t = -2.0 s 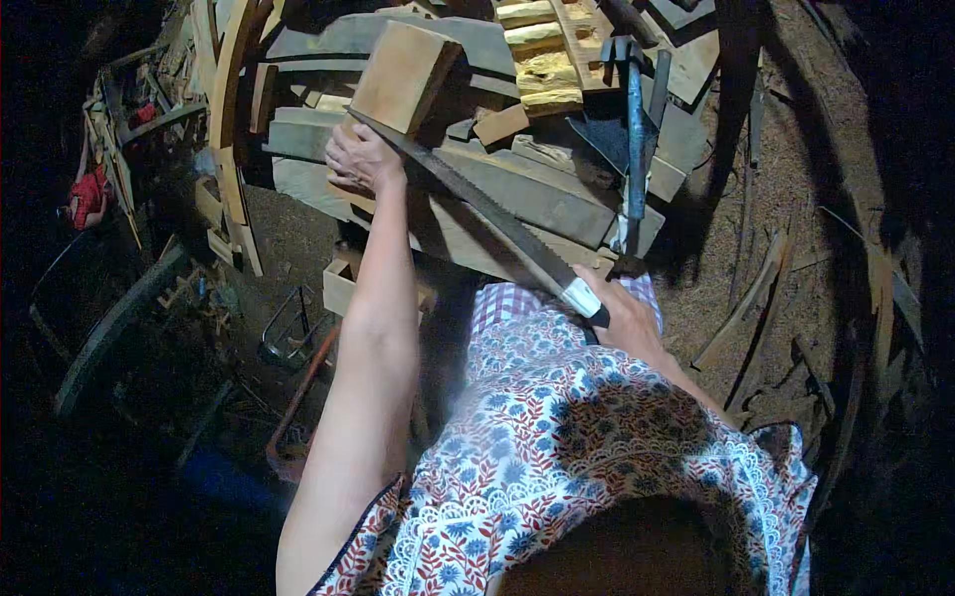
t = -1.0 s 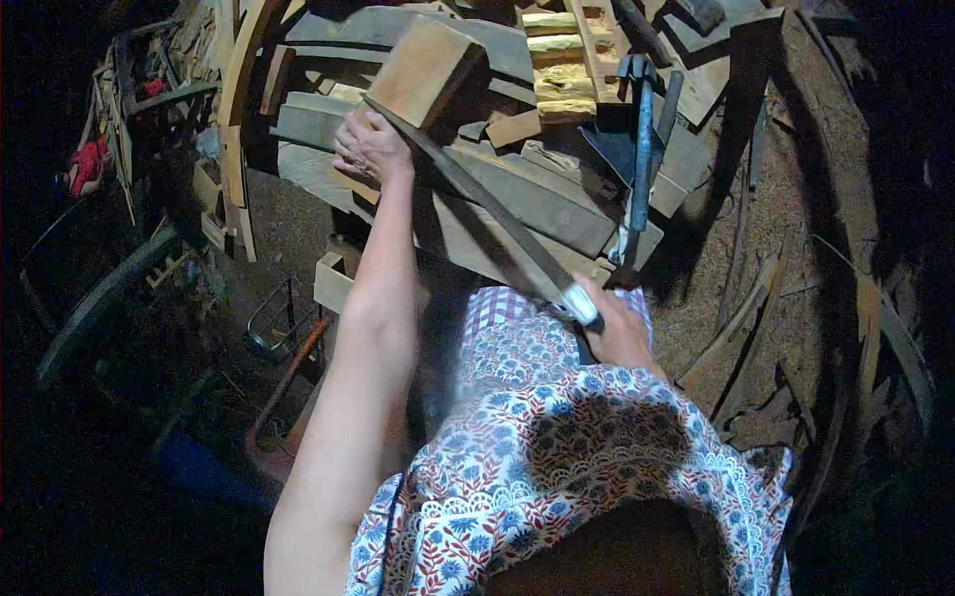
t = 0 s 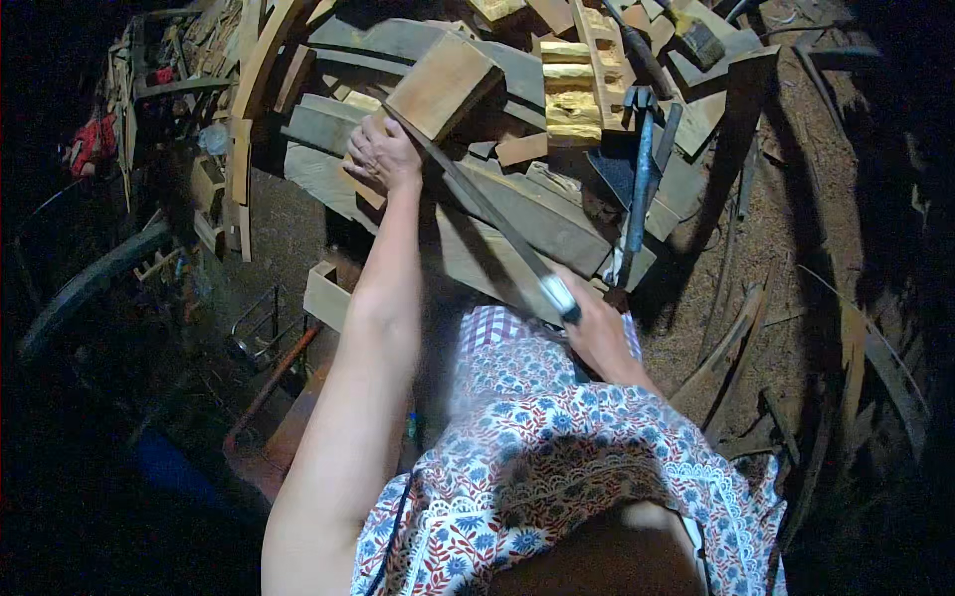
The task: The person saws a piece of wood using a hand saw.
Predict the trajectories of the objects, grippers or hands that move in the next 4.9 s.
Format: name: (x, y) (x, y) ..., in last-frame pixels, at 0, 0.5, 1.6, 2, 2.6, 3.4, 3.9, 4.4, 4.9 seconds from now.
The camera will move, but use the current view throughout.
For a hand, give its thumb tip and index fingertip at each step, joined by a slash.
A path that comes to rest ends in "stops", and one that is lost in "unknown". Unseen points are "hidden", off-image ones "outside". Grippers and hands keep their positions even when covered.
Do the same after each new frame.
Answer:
hand saw with white and black handle: (495, 219) (472, 180) (512, 164) (505, 163) (503, 166) (496, 157) (501, 157) (491, 175) (482, 177)
thick rectangular wooden block: (415, 121) (404, 115) (420, 114) (437, 103) (432, 110) (387, 142) (426, 105) (431, 111) (422, 120)
left hand: (387, 120)/(368, 120) (375, 117)/(360, 120) (352, 157)/(357, 168) (361, 137)/(372, 151) (416, 123)/(380, 120) (354, 101)/(337, 93) (395, 110)/(387, 113) (399, 111)/(387, 116) (388, 117)/(381, 123)
right hand: (560, 311)/(553, 264) (553, 266)/(538, 215) (577, 246)/(573, 211) (581, 248)/(575, 195) (583, 251)/(577, 198) (585, 244)/(581, 197) (582, 244)/(583, 199) (559, 269)/(555, 214) (555, 260)/(545, 217)

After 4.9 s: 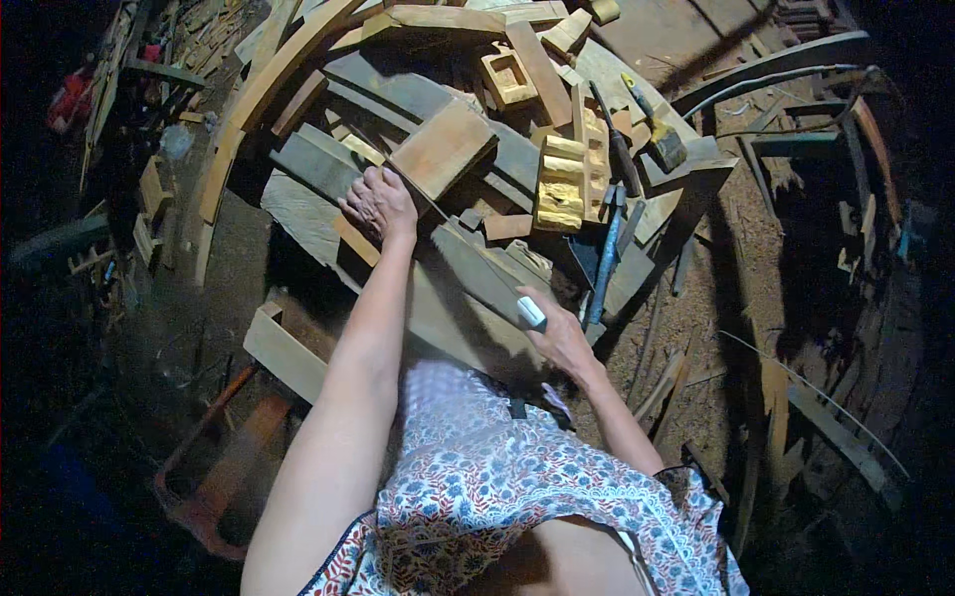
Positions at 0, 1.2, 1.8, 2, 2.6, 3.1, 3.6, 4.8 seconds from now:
hand saw with white and black handle: (470, 246) (443, 235) (456, 233) (472, 263) (488, 280) (484, 286) (483, 278) (497, 304)
right hand: (527, 326)/(523, 288) (486, 315)/(482, 274) (503, 317)/(501, 277) (520, 349)/(514, 305) (533, 362)/(524, 324) (537, 370)/(535, 333) (528, 364)/(532, 331) (548, 392)/(548, 354)

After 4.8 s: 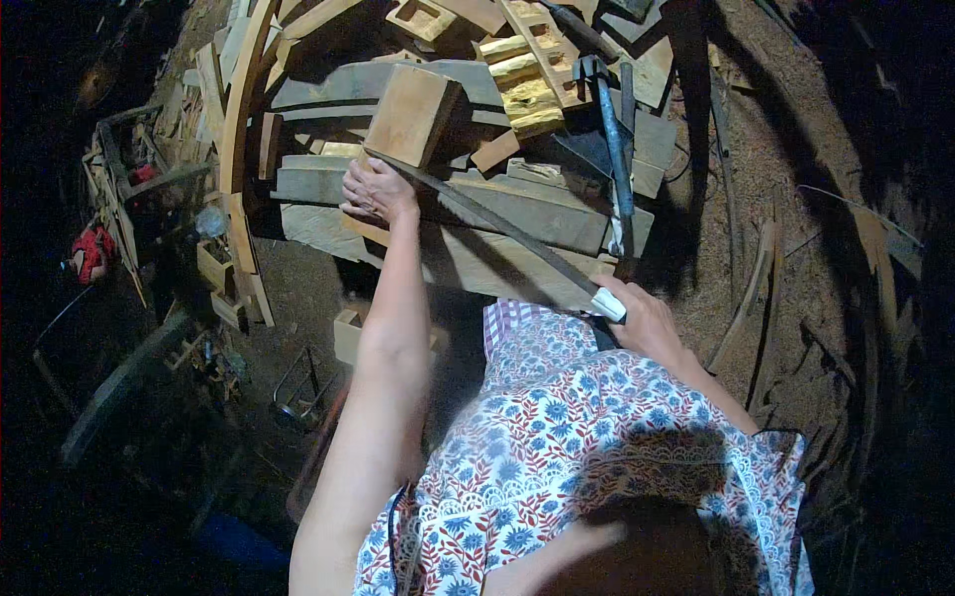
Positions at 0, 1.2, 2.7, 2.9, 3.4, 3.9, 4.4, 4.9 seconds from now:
hand saw with white and black handle: (515, 234) (457, 217) (500, 211) (527, 225) (523, 223) (475, 208) (513, 224) (527, 208)
thick rectangular wooden block: (398, 153) (396, 155) (409, 154) (412, 158) (399, 149) (369, 141) (388, 150) (402, 144)
left hand: (371, 160)/(356, 165) (369, 157)/(358, 163) (398, 205)/(365, 203) (407, 210)/(362, 207) (394, 190)/(363, 178) (372, 179)/(344, 165) (388, 186)/(360, 162) (421, 190)/(389, 161)
right hand: (603, 310)/(587, 268) (552, 282)/(538, 237) (630, 289)/(607, 231) (649, 312)/(634, 256) (649, 308)/(631, 263) (607, 291)/(588, 251) (628, 313)/(619, 271) (648, 303)/(635, 262)

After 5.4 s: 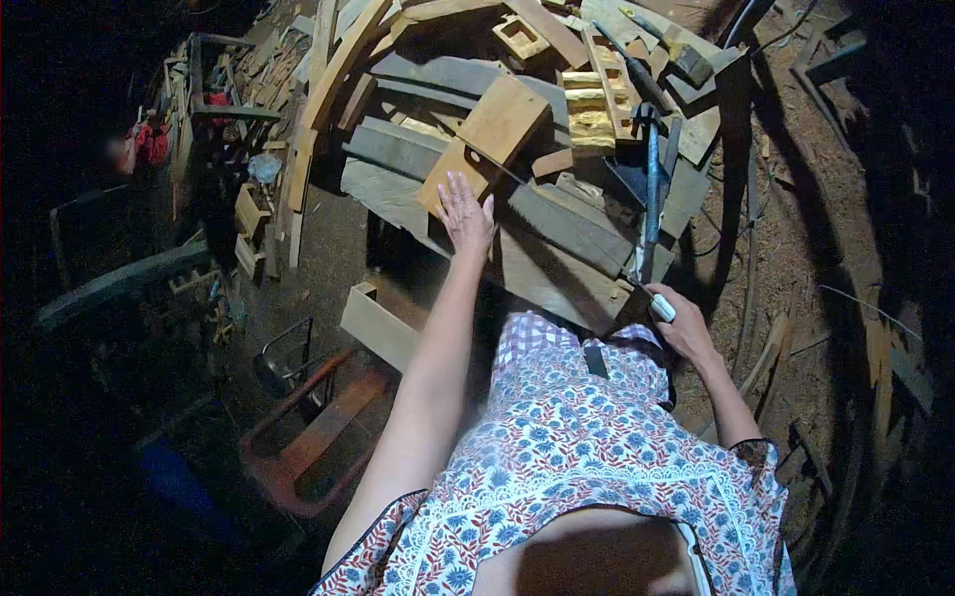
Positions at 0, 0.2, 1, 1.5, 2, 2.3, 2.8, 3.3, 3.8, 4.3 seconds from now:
hand saw with white and black handle: (576, 225) (578, 225) (532, 214) (533, 213) (524, 198) (523, 196) (523, 208) (502, 195) (513, 205) (504, 194)
thick rectangular wooden block: (482, 149) (485, 150) (453, 135) (458, 137) (456, 142) (453, 135) (444, 141) (448, 139) stops
left hand: (490, 202)/(459, 175) (489, 217)/(444, 189) (442, 154)/(418, 134) (434, 140)/(420, 137) (423, 146)/(416, 150) (422, 139)/(412, 140) (414, 144)/(408, 150) (419, 138)/(409, 141) stops
right hand: (661, 325)/(653, 288) (662, 325)/(653, 287) (611, 310)/(605, 272) (604, 304)/(599, 267) (605, 289)/(596, 251) (596, 273)/(587, 236) (599, 287)/(585, 248) (569, 272)/(560, 232) stops

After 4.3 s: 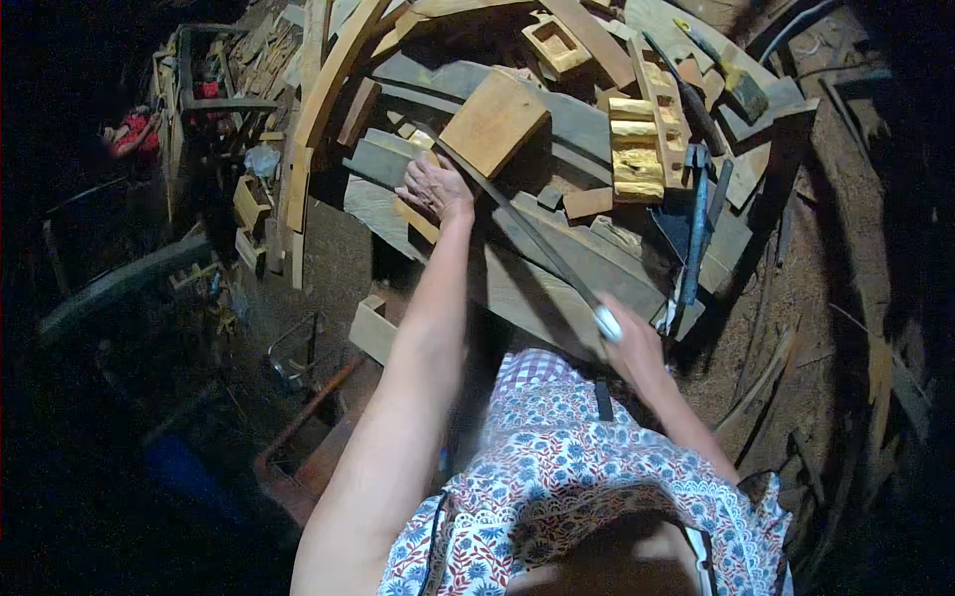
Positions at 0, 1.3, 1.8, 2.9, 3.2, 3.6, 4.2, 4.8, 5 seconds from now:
hand saw with white and black handle: (534, 235) (513, 201) (525, 196) (529, 210) (520, 206) (528, 201) (544, 233) (555, 240) (521, 209)
left hand: (435, 155)/(423, 155) (437, 154)/(431, 151) (448, 149)/(436, 150) (440, 149)/(429, 150) (439, 151)/(430, 150) (437, 146)/(426, 148) (448, 163)/(433, 160) stops
right hand: (604, 330)/(598, 291) (588, 287)/(579, 246) (602, 283)/(590, 242) (594, 295)/(583, 254) (591, 296)/(582, 259) (612, 287)/(598, 251) (610, 319)/(601, 274) (635, 334)/(620, 289) (600, 284)/(584, 246)

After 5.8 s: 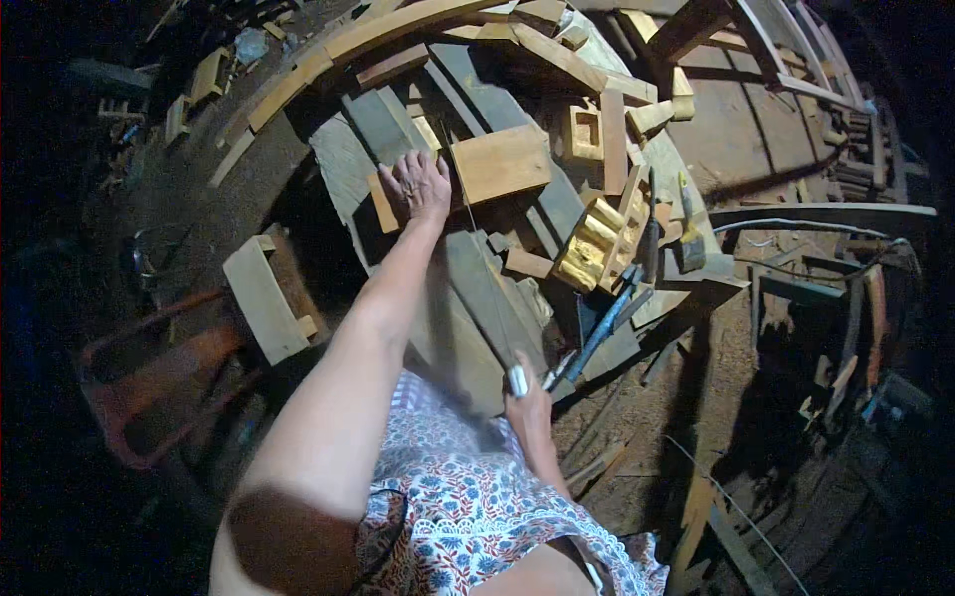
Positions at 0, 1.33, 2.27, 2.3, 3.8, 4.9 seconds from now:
hand saw with white and black handle: (488, 280) (470, 219) (470, 232) (471, 209) (502, 269) (473, 254)
thick rectangular wooden block: (460, 177) (458, 166) (457, 165) (463, 164) (462, 159) (452, 158)
left hand: (439, 159)/(428, 155) (433, 151)/(423, 146) (430, 149)/(421, 144) (433, 149)/(423, 144) (364, 275)/(343, 258) (406, 140)/(393, 129)
right hand: (508, 387)/(518, 348) (489, 315)/(499, 277) (490, 353)/(502, 318) (487, 328)/(499, 292) (513, 359)/(526, 334) (450, 371)/(472, 345)

